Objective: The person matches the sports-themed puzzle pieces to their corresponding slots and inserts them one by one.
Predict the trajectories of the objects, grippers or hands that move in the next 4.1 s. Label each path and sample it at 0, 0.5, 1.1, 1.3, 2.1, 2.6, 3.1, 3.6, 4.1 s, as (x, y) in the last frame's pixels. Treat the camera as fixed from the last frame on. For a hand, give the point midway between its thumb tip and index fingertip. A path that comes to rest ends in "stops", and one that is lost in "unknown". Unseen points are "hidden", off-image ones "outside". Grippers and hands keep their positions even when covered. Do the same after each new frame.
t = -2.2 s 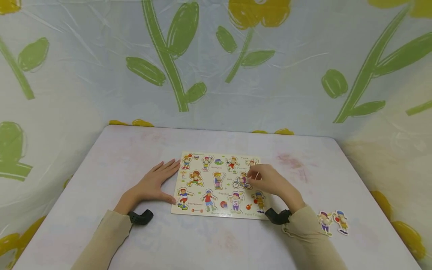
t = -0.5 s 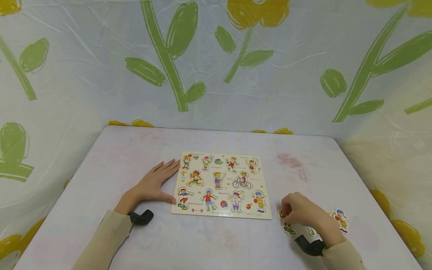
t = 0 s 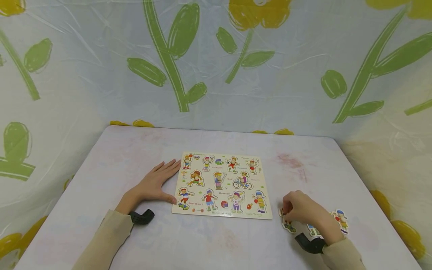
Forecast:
skateboarder puzzle piece: (287, 221) (282, 214) (272, 206) (267, 204) (249, 195) (234, 193) (221, 190) (207, 190) (194, 193)
right hand: (292, 218) (288, 211) (278, 204) (275, 201) (255, 193) (240, 191) (227, 188) (212, 189) (200, 191)

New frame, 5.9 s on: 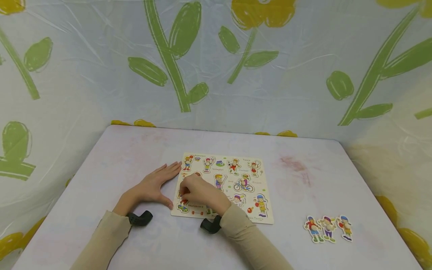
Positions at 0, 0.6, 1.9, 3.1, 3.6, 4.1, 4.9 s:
right hand: (189, 197) (189, 199) (228, 195) (300, 203) (318, 221) (321, 229) (319, 225)

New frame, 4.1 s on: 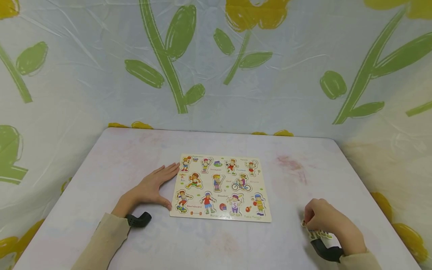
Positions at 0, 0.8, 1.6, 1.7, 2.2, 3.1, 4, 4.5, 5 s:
roller skater puzzle piece with blue helmet: (311, 227) (308, 224) (294, 211) (290, 209) (275, 200) (248, 189) (218, 190) (209, 200) (209, 202)
right hand: (317, 225) (315, 222) (299, 210) (296, 208) (280, 199) (253, 187) (223, 189) (214, 199) (213, 202)

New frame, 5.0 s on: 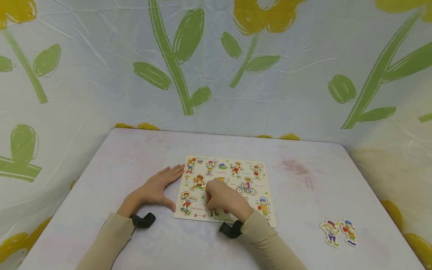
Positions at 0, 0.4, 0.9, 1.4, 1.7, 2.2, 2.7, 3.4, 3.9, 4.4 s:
right hand: (217, 205) (218, 204) (214, 200) (219, 188) (230, 184) (257, 182) (282, 187) (320, 205) (337, 226) (339, 232)

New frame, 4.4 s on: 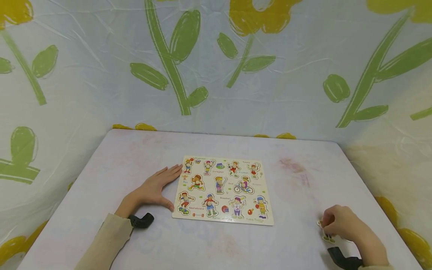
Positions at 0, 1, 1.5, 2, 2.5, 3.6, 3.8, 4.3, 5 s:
baseball player puzzle piece with purple cap: (327, 229) (327, 229) (323, 225) (315, 217) (304, 208) (272, 195) (266, 194) (252, 196) (239, 204)
right hand: (332, 228) (333, 228) (329, 223) (321, 216) (310, 208) (278, 194) (273, 193) (259, 196) (247, 203)

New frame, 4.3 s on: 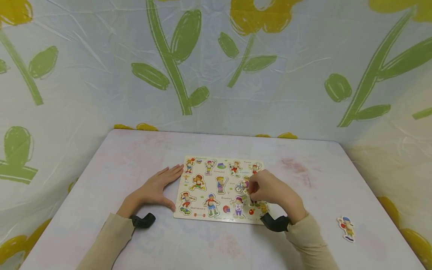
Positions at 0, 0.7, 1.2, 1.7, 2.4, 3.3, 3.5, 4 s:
baseball player puzzle piece with purple cap: (253, 196) (241, 204) (239, 207) stops
right hand: (260, 196) (249, 203) (245, 207) (243, 206) (245, 197) (276, 191) (284, 191) (313, 196)

